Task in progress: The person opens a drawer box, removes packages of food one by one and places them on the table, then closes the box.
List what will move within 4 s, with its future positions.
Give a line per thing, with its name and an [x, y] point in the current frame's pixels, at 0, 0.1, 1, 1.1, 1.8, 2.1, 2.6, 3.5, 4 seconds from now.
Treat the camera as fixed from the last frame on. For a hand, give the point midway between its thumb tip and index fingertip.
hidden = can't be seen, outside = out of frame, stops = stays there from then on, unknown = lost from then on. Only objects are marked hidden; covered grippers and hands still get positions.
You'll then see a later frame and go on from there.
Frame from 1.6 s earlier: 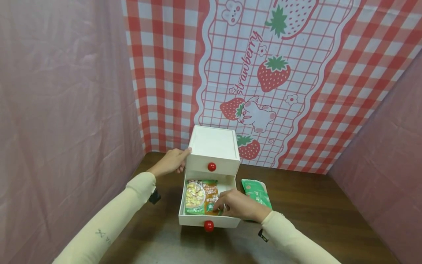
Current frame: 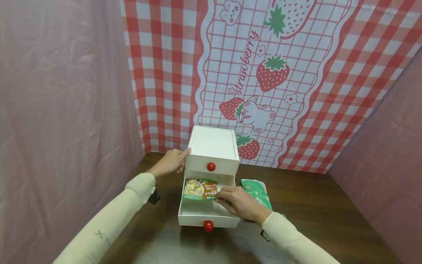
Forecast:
green and orange soup packet: [201, 190] [201, 189] [202, 189] [202, 190] [203, 196] [205, 196] [207, 192] [212, 189] [214, 187]
right hand: [219, 201] [219, 200] [224, 189] [224, 189] [225, 188] [226, 187] [229, 185] [233, 182] [238, 180]

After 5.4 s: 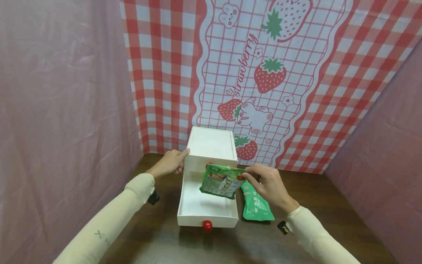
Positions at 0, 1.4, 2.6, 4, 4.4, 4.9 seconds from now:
green and orange soup packet: [222, 181] [232, 179] [243, 177] [252, 177] [256, 176] [260, 178]
right hand: [245, 176] [255, 173] [268, 174] [278, 175] [281, 175] [285, 177]

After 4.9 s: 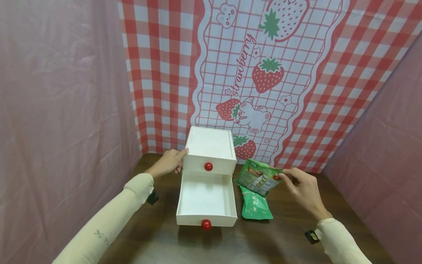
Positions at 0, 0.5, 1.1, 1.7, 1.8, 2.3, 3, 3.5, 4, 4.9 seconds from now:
green and orange soup packet: [258, 177] [264, 180] [267, 183] [269, 184] [269, 184] [270, 185] [273, 184] [275, 183] [277, 184] [278, 189]
right hand: [283, 176] [286, 178] [289, 180] [291, 181] [291, 181] [292, 181] [293, 180] [294, 179] [296, 181] [299, 195]

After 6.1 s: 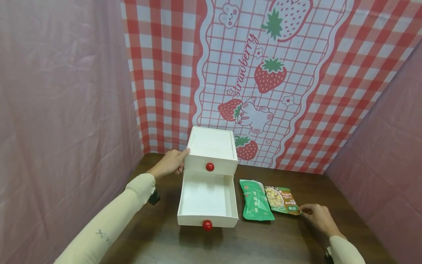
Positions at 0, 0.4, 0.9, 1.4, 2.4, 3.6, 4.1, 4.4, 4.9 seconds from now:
right hand: [303, 211] [304, 212] [302, 207] [298, 204] [282, 202] [264, 206] [259, 208] [256, 210] [251, 217]

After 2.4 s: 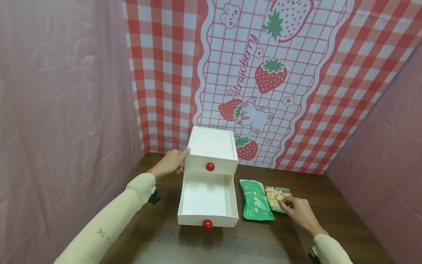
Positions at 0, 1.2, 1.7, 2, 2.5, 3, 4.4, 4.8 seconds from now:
right hand: [282, 202] [264, 206] [259, 208] [256, 209] [251, 216] [246, 223] [228, 232] [222, 232]

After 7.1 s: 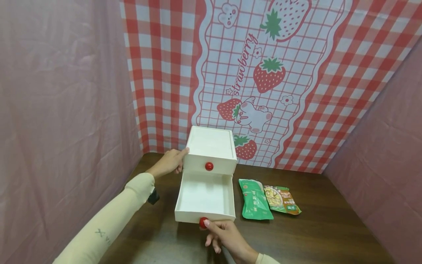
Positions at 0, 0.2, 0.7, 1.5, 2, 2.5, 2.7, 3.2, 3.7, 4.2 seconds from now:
white drawer with red knob: [206, 200] [205, 199] [205, 197] [206, 191] [206, 187] [207, 185] [207, 184] [207, 182] stops
right hand: [207, 225] [206, 223] [206, 219] [207, 204] [207, 199] [209, 195] [209, 193] [209, 190] [211, 188] [211, 186]

